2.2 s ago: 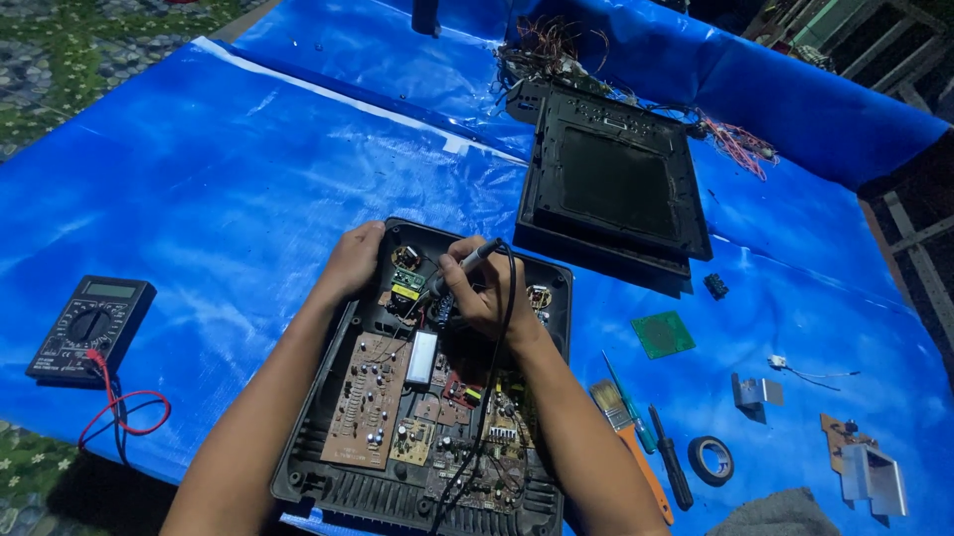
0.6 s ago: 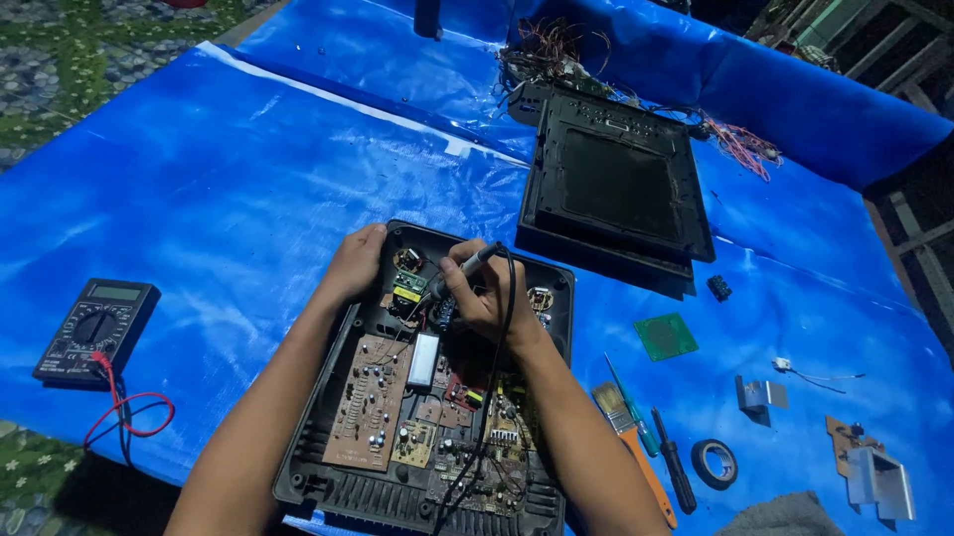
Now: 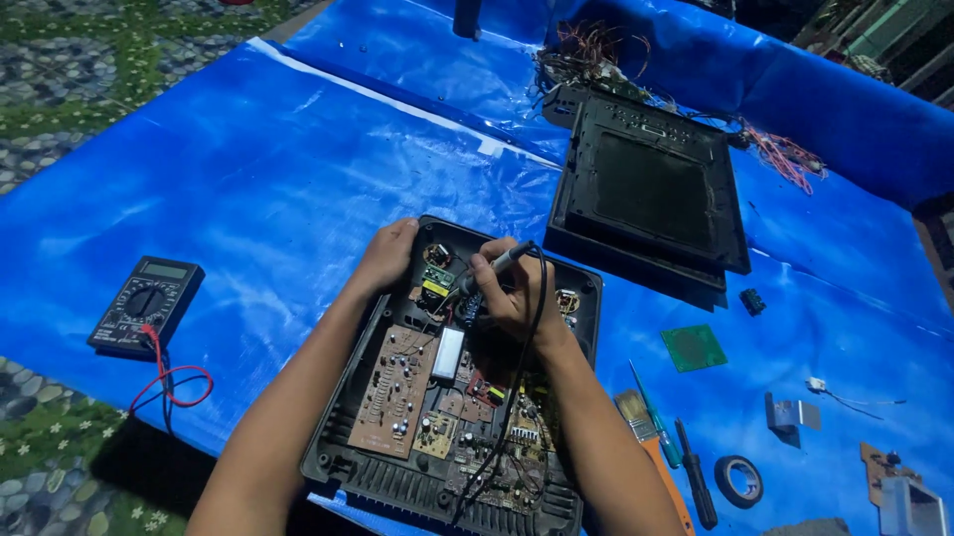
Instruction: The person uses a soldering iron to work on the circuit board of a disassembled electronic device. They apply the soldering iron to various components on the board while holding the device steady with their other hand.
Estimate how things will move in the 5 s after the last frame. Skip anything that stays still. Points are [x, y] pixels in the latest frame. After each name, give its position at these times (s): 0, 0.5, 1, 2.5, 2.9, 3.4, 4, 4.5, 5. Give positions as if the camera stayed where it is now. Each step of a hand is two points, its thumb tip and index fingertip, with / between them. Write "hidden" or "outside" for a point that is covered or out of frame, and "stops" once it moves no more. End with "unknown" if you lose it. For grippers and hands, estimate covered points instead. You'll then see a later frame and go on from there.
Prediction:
gray corded soldering iron: [499, 264] [499, 263] [498, 264] [546, 260] [528, 271] [525, 269] stops
right hand: [477, 257]/[478, 265] [475, 256]/[478, 265] [474, 254]/[476, 264] [520, 258]/[524, 265] [504, 277]/[504, 285] stops

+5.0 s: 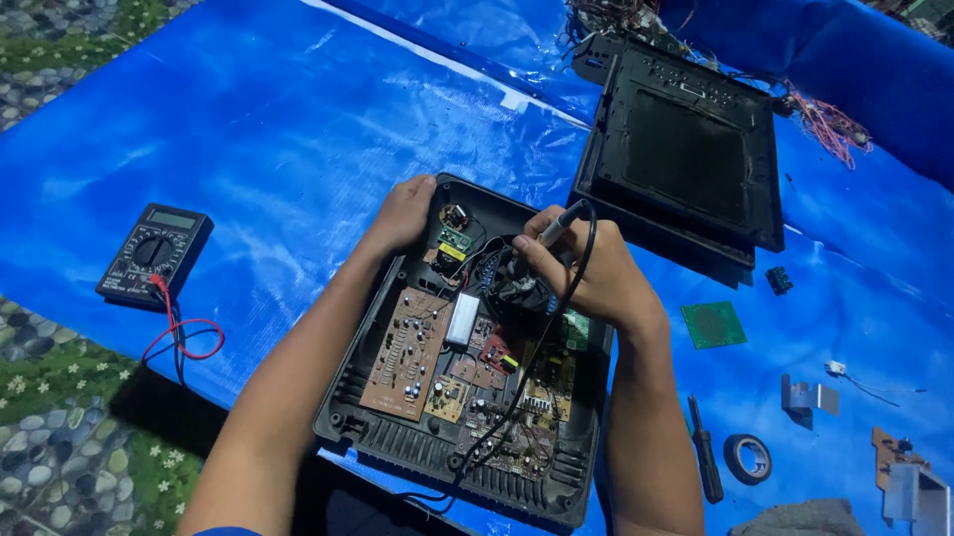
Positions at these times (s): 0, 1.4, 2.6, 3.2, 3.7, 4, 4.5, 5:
gray corded soldering iron: [550, 234] [549, 230] [548, 229] [548, 227] [553, 227] [554, 230] [598, 230] [576, 266]
right hand: [525, 244]/[527, 247] [527, 240]/[533, 238] [524, 239]/[530, 239] [526, 241]/[531, 239] [529, 239]/[533, 241] [533, 241]/[536, 243] [573, 234]/[576, 237] [551, 278]/[554, 277]

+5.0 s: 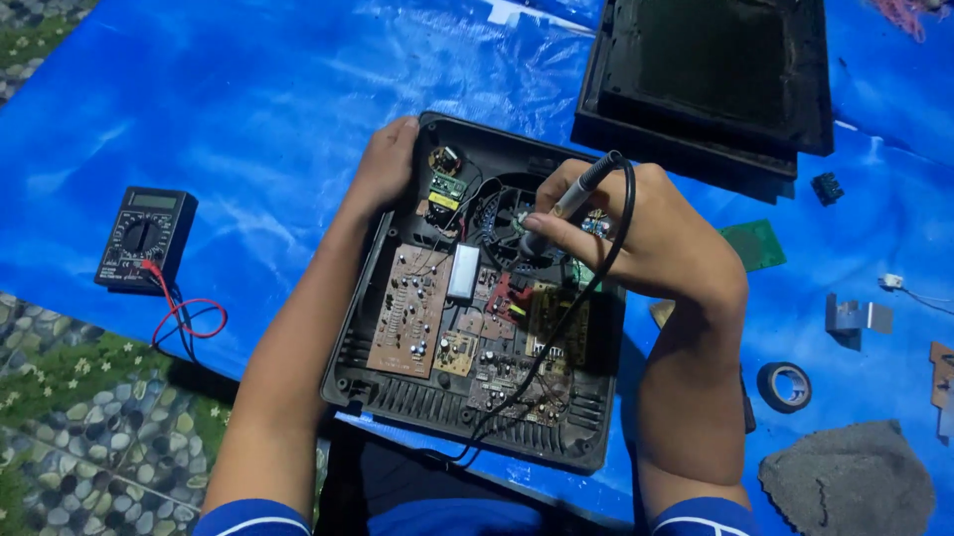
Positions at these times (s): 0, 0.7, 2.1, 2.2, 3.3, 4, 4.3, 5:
gray corded soldering iron: [568, 203] [487, 256] [464, 269] [464, 269] [461, 254] stops
left hand: [413, 122]/[427, 120] [410, 131]/[426, 142] [411, 133]/[425, 154] [413, 132]/[427, 147] [418, 124]/[434, 123] stops
right hand: [538, 220]/[545, 217] [464, 285]/[469, 270] [444, 297]/[449, 285] [442, 297]/[450, 287] [439, 283]/[452, 277] stops

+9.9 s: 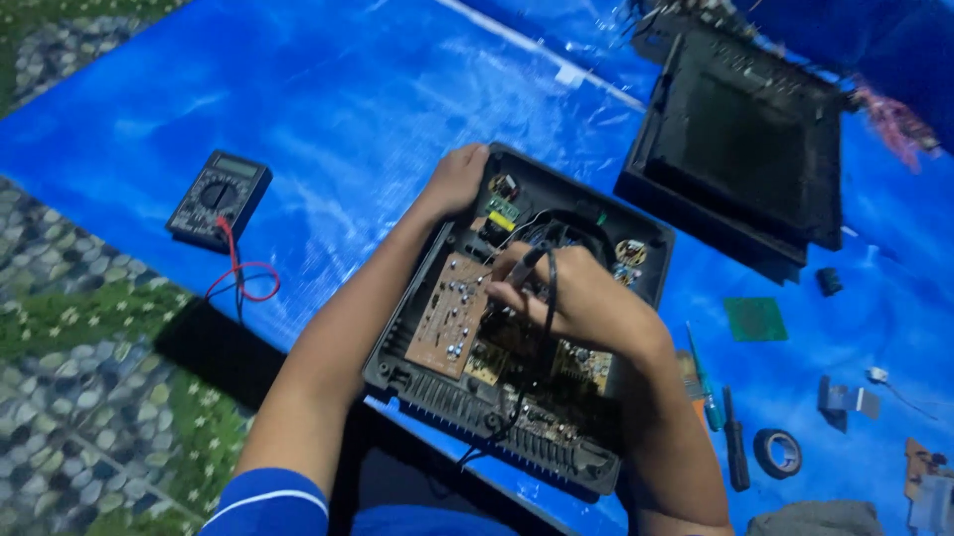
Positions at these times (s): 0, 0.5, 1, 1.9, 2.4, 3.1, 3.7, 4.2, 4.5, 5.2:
gray corded soldering iron: [517, 275] [526, 275] [530, 250] [514, 255] stops
right hand: [498, 293]/[501, 286] [504, 287]/[505, 284] [508, 259]/[504, 256] [489, 258]/[487, 254] stops

